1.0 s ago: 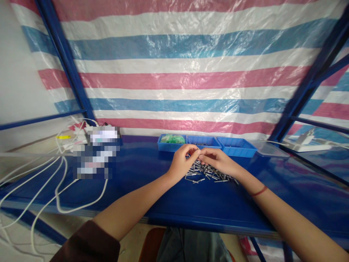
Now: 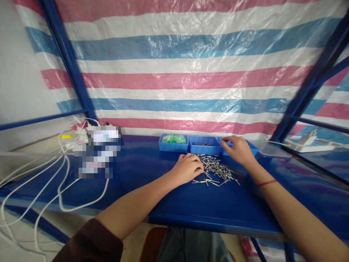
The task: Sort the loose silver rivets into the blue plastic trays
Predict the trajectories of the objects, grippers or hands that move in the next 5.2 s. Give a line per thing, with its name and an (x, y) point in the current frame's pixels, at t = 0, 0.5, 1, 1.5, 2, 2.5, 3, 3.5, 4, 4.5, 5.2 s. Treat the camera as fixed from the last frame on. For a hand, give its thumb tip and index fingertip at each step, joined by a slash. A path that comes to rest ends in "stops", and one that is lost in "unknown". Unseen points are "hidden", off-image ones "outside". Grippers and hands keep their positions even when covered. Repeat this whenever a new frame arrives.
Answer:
silver rivet: hidden (201, 158) (202, 153) (200, 150) (200, 150) (206, 145) hidden hidden hidden hidden hidden
left hand: (204, 172)/(203, 172) (200, 158)/(200, 161) (201, 155)/(201, 156) (199, 152)/(200, 152) (199, 152)/(200, 151) (199, 156)/(199, 152) (205, 172)/(204, 171) (207, 170)/(205, 171) (199, 154)/(201, 156) (199, 153)/(198, 149) (199, 151)/(200, 151)
right hand: (222, 142)/(220, 142) (204, 161)/(202, 164) (203, 154)/(203, 158) (200, 154)/(199, 157) (200, 156)/(198, 156) (211, 144)/(210, 145) (233, 140)/(234, 141) (218, 143)/(217, 145) (202, 153)/(199, 152) (200, 153)/(198, 153) (199, 155)/(197, 158)

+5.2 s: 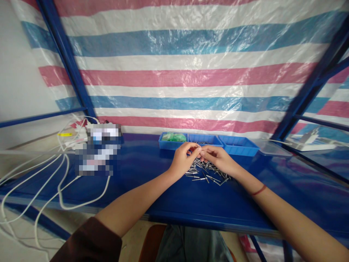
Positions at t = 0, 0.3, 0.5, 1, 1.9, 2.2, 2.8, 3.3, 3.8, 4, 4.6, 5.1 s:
silver rivet: hidden hidden hidden hidden hidden hidden (202, 149) (202, 149) (223, 135) hidden hidden hidden
left hand: (200, 149)/(201, 149) (200, 148)/(201, 147) (200, 148)/(201, 148) (199, 148)/(201, 146) (205, 170)/(204, 171) (203, 160)/(203, 162) (203, 151)/(205, 152) (203, 152)/(203, 152) (207, 165)/(206, 157) (208, 173)/(208, 171) (205, 166)/(204, 167) (202, 150)/(200, 151)
right hand: (200, 154)/(197, 156) (200, 153)/(198, 158) (200, 152)/(197, 154) (202, 149)/(200, 149) (231, 137)/(230, 135) (211, 147)/(209, 149) (203, 150)/(201, 150) (202, 150)/(202, 150) (225, 137)/(223, 140) (233, 139)/(235, 141) (216, 144)/(213, 144) (202, 150)/(198, 150)

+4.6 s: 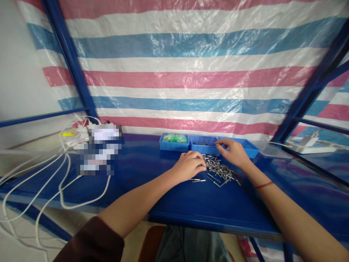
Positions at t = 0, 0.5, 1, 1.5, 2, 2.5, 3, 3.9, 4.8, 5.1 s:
silver rivet: hidden (202, 149) (201, 147) (201, 146) (235, 135) hidden hidden hidden hidden hidden
left hand: (206, 168)/(205, 168) (202, 152)/(200, 153) (200, 149)/(200, 147) (198, 147)/(199, 147) (208, 172)/(207, 166) (203, 170)/(204, 168) (204, 168)/(201, 169) (200, 154)/(201, 156) (203, 156)/(203, 158) (200, 152)/(198, 152)
right hand: (217, 145)/(213, 145) (202, 151)/(199, 151) (202, 150)/(200, 150) (204, 148)/(202, 150) (233, 138)/(232, 140) (229, 140)/(229, 139) (216, 144)/(214, 144) (203, 149)/(204, 153) (200, 152)/(201, 154) (204, 151)/(202, 153)

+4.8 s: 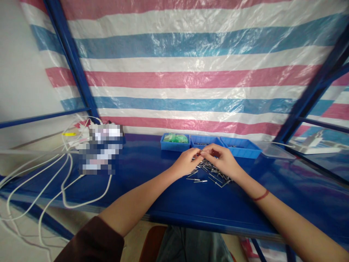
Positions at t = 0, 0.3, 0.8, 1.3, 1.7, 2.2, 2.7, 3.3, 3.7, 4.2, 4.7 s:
silver rivet: (201, 151) (201, 150) (244, 136) hidden hidden hidden hidden hidden hidden hidden hidden
silver rivet: hidden hidden hidden hidden (201, 156) (203, 152) (221, 137) hidden hidden hidden hidden
left hand: (204, 156)/(204, 158) (201, 152)/(200, 152) (197, 159)/(199, 161) (200, 167)/(199, 166) (198, 155)/(199, 157) (201, 151)/(201, 151) (205, 162)/(202, 156) (205, 170)/(203, 170) (200, 154)/(201, 156) (200, 150)/(200, 152) (201, 154)/(201, 153)
right hand: (202, 152)/(202, 154) (205, 152)/(203, 154) (247, 140)/(246, 141) (230, 143)/(228, 144) (205, 158)/(201, 159) (204, 155)/(201, 159) (223, 139)/(221, 142) (223, 142)/(222, 141) (203, 156)/(200, 157) (203, 152)/(201, 154) (204, 152)/(202, 152)

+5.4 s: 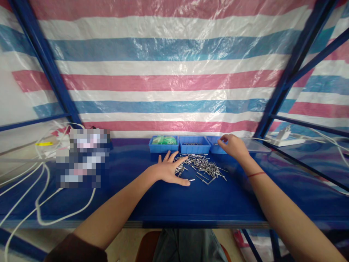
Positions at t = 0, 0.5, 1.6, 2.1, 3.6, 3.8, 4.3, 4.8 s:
pile of silver rivets: (203, 166) (198, 166) (194, 167) stops
left hand: (188, 186)/(187, 158) (195, 175)/(194, 157) (191, 157)/(192, 158) (190, 156)/(193, 158) (196, 169)/(194, 156) (192, 159)/(193, 156) (189, 154)/(193, 155) (189, 153)/(191, 153)
right hand: (217, 142)/(220, 143) (205, 170)/(202, 164) (190, 153)/(188, 145) (189, 153)/(189, 153) (201, 158)/(199, 161) (196, 155)/(194, 156) (193, 150)/(192, 150) (191, 151)/(190, 152)

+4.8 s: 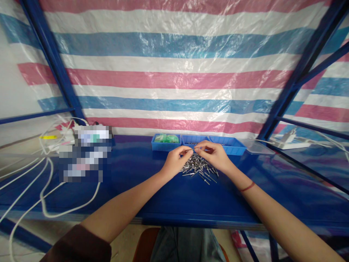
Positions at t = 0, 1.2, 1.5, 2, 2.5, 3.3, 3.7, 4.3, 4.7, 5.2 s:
silver rivet: hidden hidden hidden hidden hidden hidden (208, 155) (194, 154) (195, 153) (218, 136)
left hand: (192, 152)/(194, 153) (194, 160)/(196, 156) (198, 161)/(198, 156) (196, 156)/(198, 158) (193, 155)/(193, 155) (192, 157)/(193, 151) (194, 159)/(196, 155) (196, 158)/(197, 161) (195, 157)/(196, 157) (192, 154)/(193, 150)
right hand: (195, 151)/(193, 151) (205, 159)/(205, 161) (197, 152)/(195, 153) (195, 153)/(194, 154) (195, 153)/(194, 153) (218, 154)/(216, 154) (210, 158)/(209, 160) (195, 156)/(196, 157) (196, 154)/(197, 155) (221, 140)/(221, 142)

